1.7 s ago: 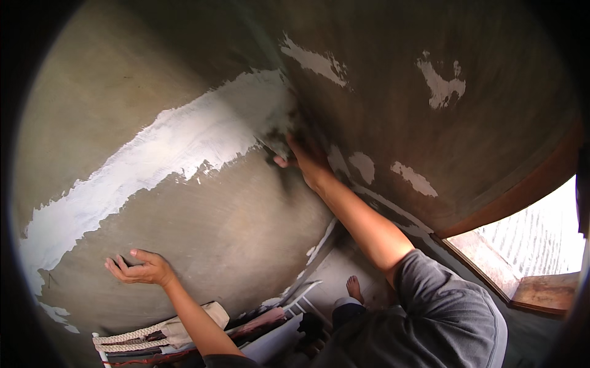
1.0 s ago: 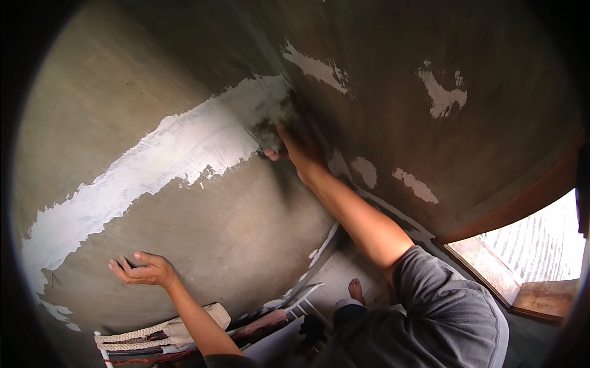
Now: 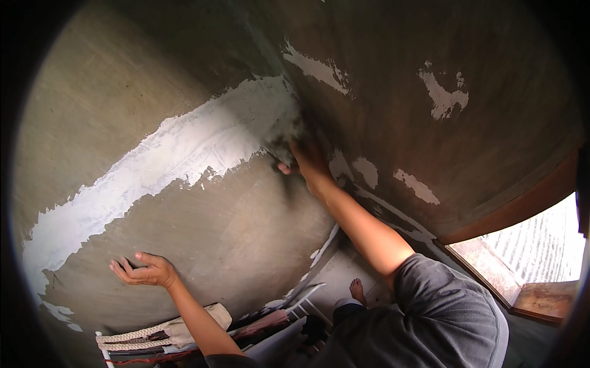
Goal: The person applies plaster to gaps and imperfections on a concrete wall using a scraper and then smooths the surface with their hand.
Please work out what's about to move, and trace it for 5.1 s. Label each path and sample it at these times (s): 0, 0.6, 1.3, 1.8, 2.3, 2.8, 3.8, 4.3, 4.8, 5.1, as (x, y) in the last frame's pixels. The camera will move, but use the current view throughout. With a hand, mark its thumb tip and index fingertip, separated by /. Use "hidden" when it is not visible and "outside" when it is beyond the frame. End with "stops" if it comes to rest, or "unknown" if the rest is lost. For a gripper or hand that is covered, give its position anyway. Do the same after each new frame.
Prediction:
flat metal plaster scraper: (286, 137) (292, 140) (286, 137) (266, 109) (269, 121) (267, 121) (217, 129) (191, 137) (127, 167) (131, 162)
left hand: (134, 251)/(122, 258) (136, 250)/(124, 255) (135, 251)/(122, 256) (136, 252)/(123, 256) (135, 251)/(124, 256) (135, 252)/(123, 255) (142, 249)/(127, 252) (142, 245)/(126, 248) (105, 268)/(93, 277) unknown
right hand: (294, 137)/(292, 136) (297, 146)/(297, 144) (292, 139)/(292, 139) (270, 117)/(272, 112) (272, 120)/(274, 118) (272, 121)/(274, 118) (221, 137)/(229, 133) (194, 145)/(209, 138) (133, 174)/(152, 166) (137, 169)/(157, 162)

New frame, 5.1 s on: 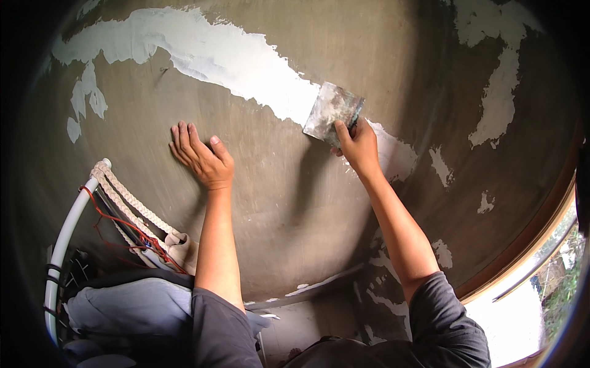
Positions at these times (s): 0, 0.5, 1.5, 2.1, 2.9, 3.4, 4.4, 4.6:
flat metal plaster scraper: (334, 114) (334, 119) (331, 121) (281, 90) (262, 81) (266, 77) (253, 47) (308, 75)
right hand: (337, 123)/(346, 132) (338, 126)/(347, 132) (333, 129)/(346, 141) (286, 101)/(302, 108) (266, 90)/(284, 95) (269, 85)/(281, 90) (262, 52)/(278, 56) (314, 82)/(325, 85)

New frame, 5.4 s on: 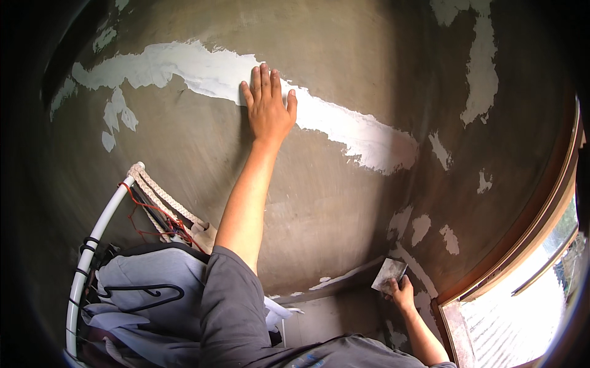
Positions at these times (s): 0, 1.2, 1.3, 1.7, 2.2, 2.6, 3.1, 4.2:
flat metal plaster scraper: (389, 276) (287, 29) (274, 42) (272, 47) (278, 42) (271, 49) (282, 34) (234, 38)
left hand: (292, 92)/(273, 71) (230, 122)/(193, 118) unknown
right hand: (392, 278)/(394, 280) (293, 23)/(298, 16) (285, 32)/(290, 24) (282, 39)/(287, 30) (288, 35)/(293, 27) (284, 45)/(292, 38) (288, 28)/(298, 22) (235, 18)/(219, 7)

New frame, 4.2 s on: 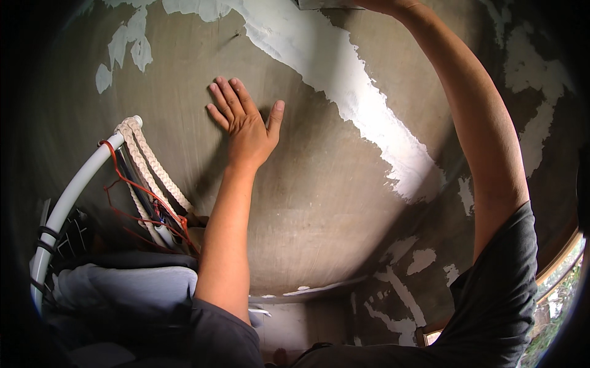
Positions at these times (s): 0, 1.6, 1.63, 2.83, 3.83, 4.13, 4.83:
flat metal plaster scraper: (323, 4) (348, 18) (352, 17) (369, 39) (380, 63) (387, 70) (397, 143)
right hand: outside (365, 23)/(359, 2) (365, 18)/outside (381, 38)/(378, 19) (393, 68)/(392, 51) (392, 74)/(392, 55) (407, 146)/(413, 136)

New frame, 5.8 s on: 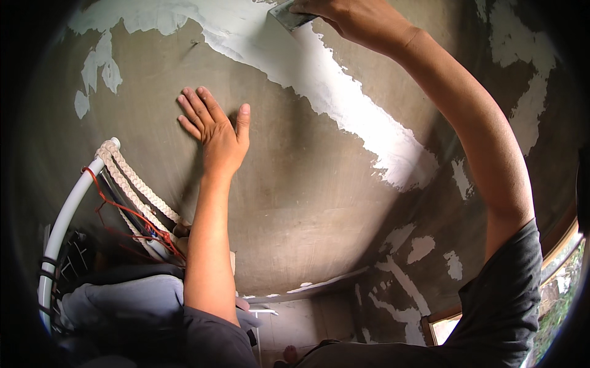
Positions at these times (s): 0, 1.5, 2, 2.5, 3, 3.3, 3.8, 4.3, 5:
flat metal plaster scraper: (293, 13) (309, 4) (321, 82) (334, 73) (348, 79) (350, 114) (348, 135) (306, 68) (357, 130)
right hand: (323, 8)/(300, 4) (338, 21)/(319, 6) (346, 88)/(326, 69) (346, 91)/(340, 70) (363, 99)/(353, 76) (371, 125)/(357, 102) (367, 147)/(351, 124) (324, 76)/(302, 64) (377, 135)/(350, 124)

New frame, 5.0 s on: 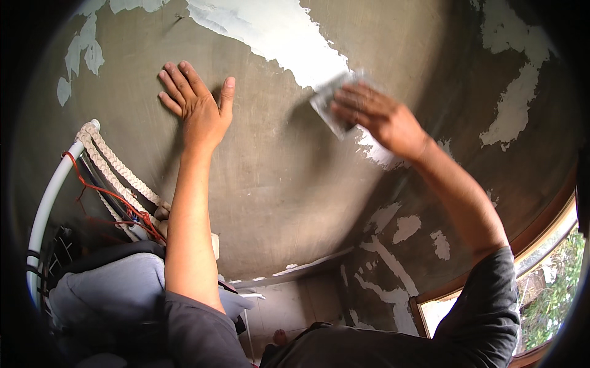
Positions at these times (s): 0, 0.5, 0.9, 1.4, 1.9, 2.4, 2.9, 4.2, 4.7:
flat metal plaster scraper: (343, 103) (332, 67) (366, 119) (384, 150) (380, 113) (373, 135) (387, 168) (381, 173) (313, 57)
left hand: (234, 81)/(182, 63) (228, 81)/(178, 62) (220, 82)/(174, 63) stops
right hand: (363, 109)/(335, 97) (348, 76)/(324, 64) (373, 131)/(355, 117) (388, 163)/(375, 149) (386, 130)/(373, 112) (374, 150)/(365, 132) (387, 178)/(379, 161) (383, 185)/(375, 168) (315, 80)/(296, 57)

